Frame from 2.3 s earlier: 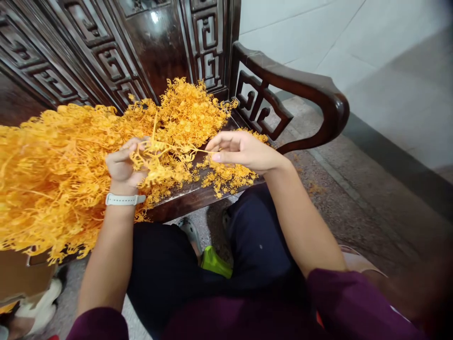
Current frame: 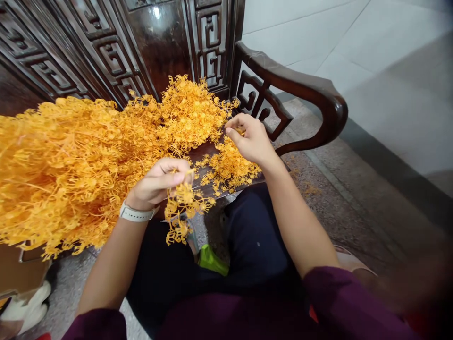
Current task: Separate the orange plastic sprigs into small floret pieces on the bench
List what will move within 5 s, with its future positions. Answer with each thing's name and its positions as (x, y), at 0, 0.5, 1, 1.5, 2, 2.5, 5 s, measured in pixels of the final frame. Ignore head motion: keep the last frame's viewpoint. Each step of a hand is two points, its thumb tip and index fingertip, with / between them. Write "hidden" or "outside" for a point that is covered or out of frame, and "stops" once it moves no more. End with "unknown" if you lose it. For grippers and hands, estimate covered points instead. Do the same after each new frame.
orange plastic sprig: (184, 203) (195, 185) (195, 184) (195, 184) (191, 189) (188, 204) hidden
left hand: (182, 177)/(179, 191) (200, 152)/(198, 160) (201, 150)/(196, 154) (202, 149)/(198, 154) (201, 154)/(195, 169) (209, 187)/(198, 201) unknown
right hand: (222, 128)/(226, 130) (223, 129)/(225, 136) (199, 159)/(202, 158) (199, 163)/(204, 153) (198, 157)/(203, 158) (207, 183)/(215, 184) (183, 230)/(160, 212)

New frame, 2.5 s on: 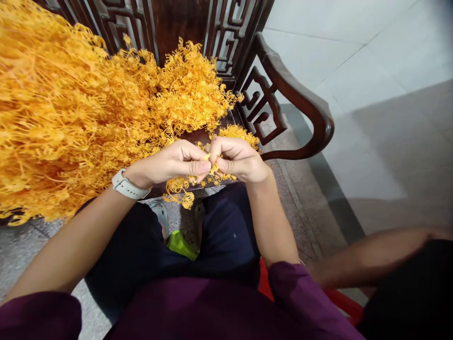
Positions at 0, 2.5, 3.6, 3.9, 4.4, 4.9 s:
orange plastic sprig: (188, 184) hidden (190, 165) (192, 167) (192, 160) (189, 160)
right hand: (214, 166)/(219, 169) (174, 211)/(152, 188) (202, 141)/(207, 136) (196, 145)/(200, 136) (207, 132)/(210, 135) (213, 129)/(219, 134)

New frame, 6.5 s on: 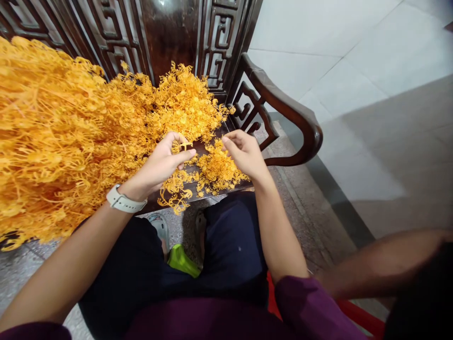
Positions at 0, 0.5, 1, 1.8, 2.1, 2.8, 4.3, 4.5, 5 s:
orange plastic sprig: (177, 181) (192, 174) (189, 171) (189, 177) (188, 187) (190, 184) (212, 168) (208, 173) (214, 171)
left hand: (197, 155)/(187, 145) (202, 148)/(199, 142) (202, 149)/(195, 142) (196, 155)/(195, 155) (201, 166)/(202, 171) (207, 152)/(203, 154) (202, 149)/(203, 159) (204, 151)/(203, 162) (220, 174)/(216, 165)
right hand: (222, 140)/(222, 143) (202, 149)/(206, 157) (207, 147)/(209, 150) (212, 138)/(212, 149) (202, 141)/(199, 149) (199, 155)/(199, 146) (256, 119)/(261, 131) (252, 118)/(256, 128) (249, 111)/(243, 131)

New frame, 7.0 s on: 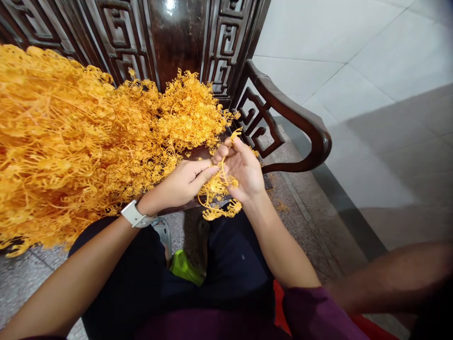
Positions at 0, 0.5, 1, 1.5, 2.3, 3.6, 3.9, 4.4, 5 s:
orange plastic sprig: (219, 189) (221, 197) (218, 188) (205, 187) (216, 185) (212, 186) (221, 179) (209, 181) (206, 174)
left hand: (218, 169)/(200, 182) (223, 179)/(209, 191) (216, 163)/(206, 178) (206, 147)/(198, 167) (209, 154)/(207, 171) (197, 140)/(198, 166) (218, 168)/(207, 167) (209, 159)/(209, 163) (204, 148)/(192, 167)
right hand: (233, 132)/(226, 146) (226, 136)/(223, 150) (226, 139)/(220, 144) (205, 158)/(206, 166) (221, 145)/(225, 154) (224, 147)/(219, 151) (234, 142)/(232, 145) (224, 144)/(222, 141) (207, 163)/(205, 164)

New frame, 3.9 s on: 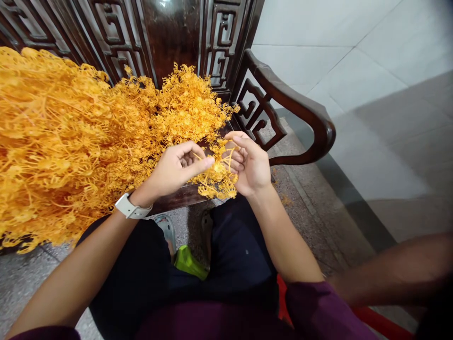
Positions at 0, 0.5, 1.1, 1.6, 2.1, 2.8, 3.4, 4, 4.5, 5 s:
orange plastic sprig: (219, 174) (207, 177) (203, 169) (212, 174) (206, 164) (226, 209) (234, 193) (236, 184) (236, 183) (220, 167)
left hand: (215, 163)/(205, 163) (205, 154)/(207, 159) (200, 143)/(189, 163) (209, 161)/(208, 166) (189, 144)/(187, 153) (213, 160)/(208, 157) (202, 150)/(201, 149) (203, 151)/(207, 146) (208, 164)/(205, 167) (196, 150)/(194, 156)
right hand: (231, 135)/(229, 139) (220, 138)/(219, 135) (204, 158)/(203, 160) (218, 143)/(215, 144) (226, 137)/(221, 140) (211, 147)/(216, 157) (220, 138)/(219, 152) (218, 147)/(209, 143) (213, 146)/(214, 147) (227, 137)/(228, 137)

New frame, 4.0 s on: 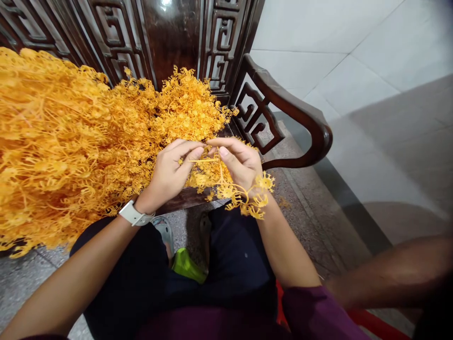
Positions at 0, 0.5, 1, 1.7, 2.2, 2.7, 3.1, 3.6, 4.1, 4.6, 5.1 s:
orange plastic sprig: (236, 187) (235, 186) (219, 170) (213, 188) (187, 186) (188, 184) (203, 185) (215, 174) (217, 178) (217, 180) (211, 170)
left hand: (202, 153)/(206, 149) (208, 166)/(204, 169) (195, 153)/(194, 159) (211, 161)/(204, 178) (195, 148)/(197, 165) (190, 139)/(199, 149) (211, 159)/(218, 165) (208, 171)/(199, 183) (210, 180)/(200, 188) (212, 185)/(204, 193) (199, 160)/(195, 171)
right hand: (217, 150)/(209, 145) (212, 149)/(213, 150) (226, 140)/(227, 140) (211, 157)/(207, 147) (223, 142)/(232, 133) (202, 159)/(206, 153) (237, 133)/(240, 137) (246, 128)/(242, 139) (242, 131)/(242, 143) (243, 131)/(242, 143) (234, 136)/(233, 139)

